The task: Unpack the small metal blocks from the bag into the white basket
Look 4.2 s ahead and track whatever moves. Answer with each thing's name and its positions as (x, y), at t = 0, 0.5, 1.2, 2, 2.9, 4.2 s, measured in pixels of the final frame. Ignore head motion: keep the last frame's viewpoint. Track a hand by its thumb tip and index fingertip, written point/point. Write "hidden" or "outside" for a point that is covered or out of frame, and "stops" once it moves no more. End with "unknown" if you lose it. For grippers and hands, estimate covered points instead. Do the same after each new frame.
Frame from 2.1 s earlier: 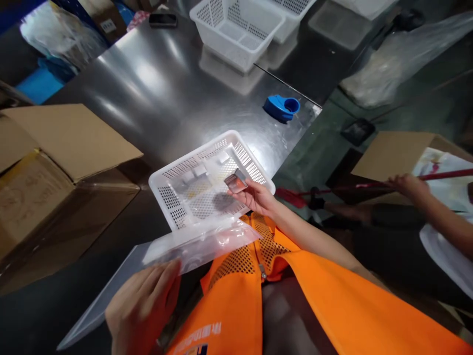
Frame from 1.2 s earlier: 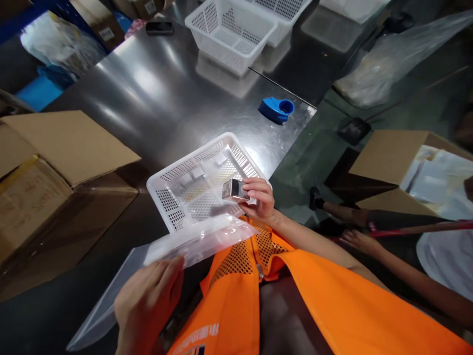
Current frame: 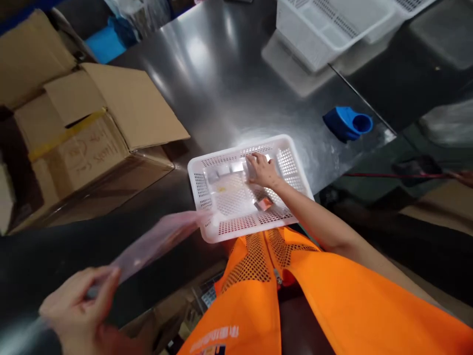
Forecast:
shiny metal block: (263, 203) (263, 203) (265, 192) (269, 176) (265, 186) (258, 197)
large clear zip bag: (165, 237) (149, 229) (174, 235) stops
small clear plastic bag: (235, 184) (239, 186) (247, 196) (235, 194) (227, 187) (229, 191)
right hand: (249, 181)/(247, 155) (258, 182)/(259, 161) (273, 195)/(260, 192) (272, 189)/(275, 171) (276, 200)/(267, 183) (260, 211)/(268, 186)

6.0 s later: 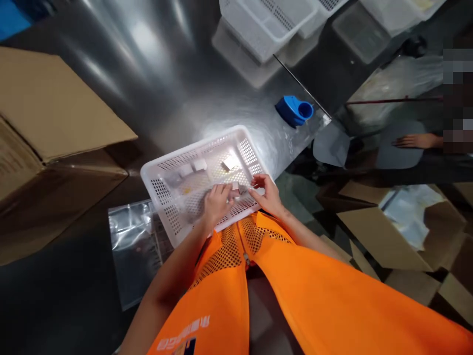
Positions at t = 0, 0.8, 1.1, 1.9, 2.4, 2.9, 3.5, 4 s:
shiny metal block: (235, 190) (224, 208) (222, 212) (231, 214) (231, 212) (231, 214) (227, 216) (226, 216)
left hand: (229, 198)/(231, 187) (221, 211)/(230, 214) (227, 220)/(228, 206) (222, 218)/(226, 210) (221, 211)/(231, 205) (222, 215)/(236, 212) (220, 217)/(217, 217) (220, 222)/(214, 215)
right hand: (247, 191)/(251, 177) (233, 229)/(234, 195) (223, 232)/(226, 196) (235, 220)/(235, 194) (233, 221)/(237, 197) (228, 224)/(241, 198) (231, 225)/(233, 200) (233, 223)/(225, 205)

